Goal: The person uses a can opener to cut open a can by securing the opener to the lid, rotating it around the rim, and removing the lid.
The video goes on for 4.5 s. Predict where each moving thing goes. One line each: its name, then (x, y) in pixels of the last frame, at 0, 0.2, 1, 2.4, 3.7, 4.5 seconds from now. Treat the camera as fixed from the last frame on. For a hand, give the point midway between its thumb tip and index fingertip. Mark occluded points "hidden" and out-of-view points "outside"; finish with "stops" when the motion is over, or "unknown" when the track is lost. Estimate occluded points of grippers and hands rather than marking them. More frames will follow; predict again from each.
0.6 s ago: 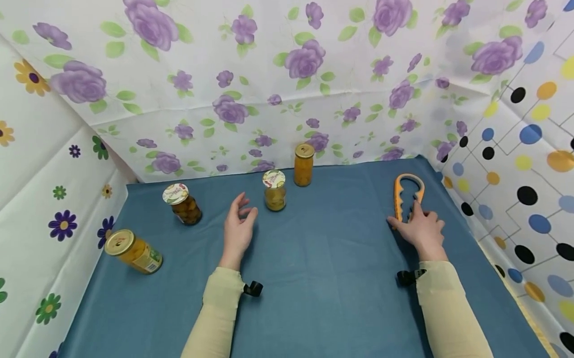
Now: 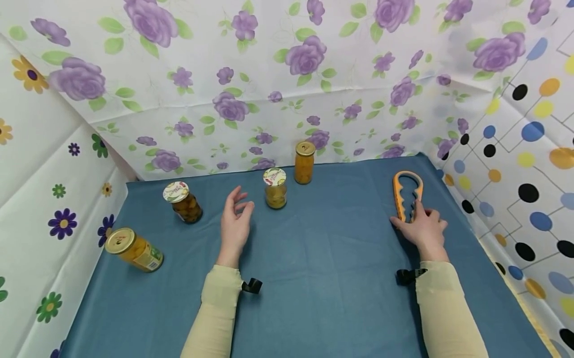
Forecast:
orange jar opener: (407, 194) (407, 194) (407, 194) (408, 181) (312, 186) (297, 198)
small glass jar with yellow contents: (275, 194) (275, 194) (275, 194) (275, 188) (293, 214) (295, 216)
small white patterned lid: (274, 176) (274, 176) (274, 176) (274, 176) (294, 200) (298, 201)
left hand: (244, 193) (245, 193) (250, 195) (274, 185) (297, 210) (298, 211)
right hand: (399, 206) (399, 206) (406, 210) (388, 201) (320, 202) (313, 197)

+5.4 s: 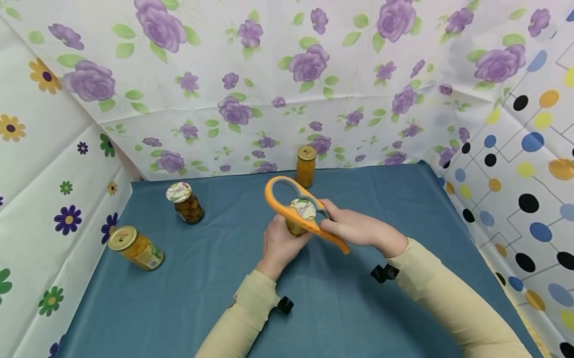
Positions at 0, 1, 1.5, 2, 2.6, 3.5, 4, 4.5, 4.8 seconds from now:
orange jar opener: (302, 209) (307, 213) (306, 214) (294, 205) (290, 202) (293, 207) (294, 212) stops
left hand: (302, 218) (303, 223) (303, 223) (299, 218) (297, 216) (304, 226) (307, 233) stops
right hand: (311, 210) (316, 212) (316, 210) (309, 197) (297, 205) (301, 207) (303, 212) stops

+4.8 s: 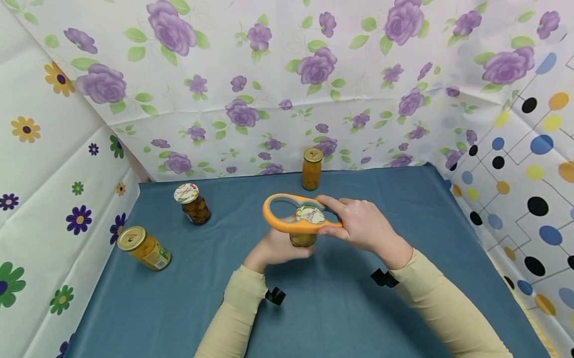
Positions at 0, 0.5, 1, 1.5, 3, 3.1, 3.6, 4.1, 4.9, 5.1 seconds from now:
orange jar opener: (302, 215) (319, 190) (333, 185) (328, 186) (321, 196) (321, 195) (319, 198) stops
small glass jar with yellow contents: (304, 234) (296, 220) (288, 212) (263, 204) (257, 208) (257, 207) (257, 207) (257, 207) (254, 207) (255, 212)
small white patterned lid: (309, 215) (319, 203) (330, 191) (327, 195) (321, 205) (321, 205) (319, 208) hidden hidden hidden
left hand: (312, 234) (304, 227) (295, 219) (269, 206) (263, 209) (263, 208) (263, 208) (263, 209) (262, 207) (260, 204)
right hand: (312, 215) (328, 200) (338, 201) (336, 200) (328, 206) (329, 206) (328, 206) stops

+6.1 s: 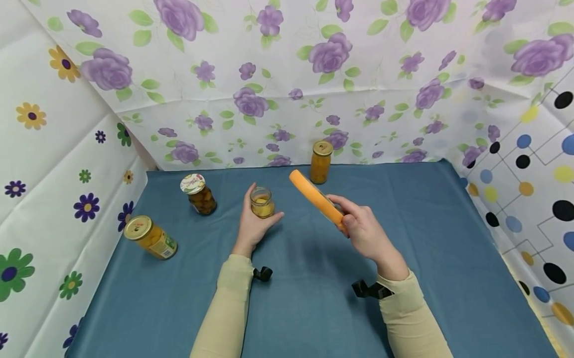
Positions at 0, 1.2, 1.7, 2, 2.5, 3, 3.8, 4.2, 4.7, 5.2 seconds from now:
orange jar opener: (317, 199) (311, 204) (303, 215) (297, 216) (297, 216) (293, 217) (294, 231) (296, 229) (308, 222) (324, 222)
small white patterned lid: hidden (316, 204) (308, 217) (304, 219) (303, 218) (299, 219) (306, 236) (304, 232) (285, 236) (264, 239)
right hand: (328, 207) (321, 212) (313, 218) (308, 219) (302, 224) (305, 218) (316, 218) (315, 218) (326, 218) (341, 223)

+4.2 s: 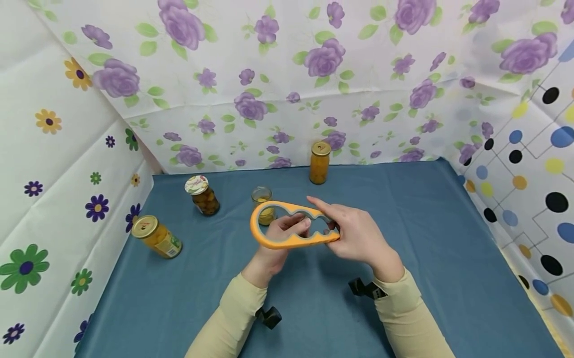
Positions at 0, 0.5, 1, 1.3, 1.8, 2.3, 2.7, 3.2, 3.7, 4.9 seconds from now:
orange jar opener: (295, 225) (306, 218) (323, 219) (334, 219) (341, 221) (343, 223) (341, 226) (341, 229) (341, 229) (336, 229)
small white patterned lid: (302, 228) (285, 233) (264, 237) stops
left hand: (307, 219) (293, 225) (271, 227) (273, 236) (274, 239) (273, 240) (271, 240) (272, 240) (261, 227) (200, 192)
right hand: (313, 214) (324, 214) (339, 220) (349, 221) (356, 224) (357, 226) (357, 230) (356, 232) (355, 232) (349, 230)

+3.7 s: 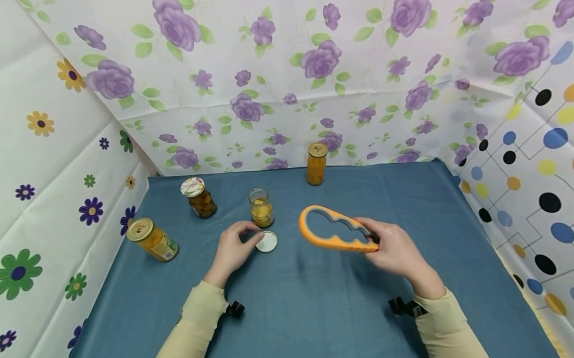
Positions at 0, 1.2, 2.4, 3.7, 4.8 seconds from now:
orange jar opener: (338, 230) (333, 230) (336, 231) (341, 213) (329, 202)
jar of dark olives with patterned lid: (199, 198) (198, 195) (197, 193) (189, 197) (246, 208)
left hand: (259, 229) (197, 194) (203, 191) (199, 191) (259, 204)
right hand: (352, 233) (346, 232) (350, 232) (351, 219) (338, 208)

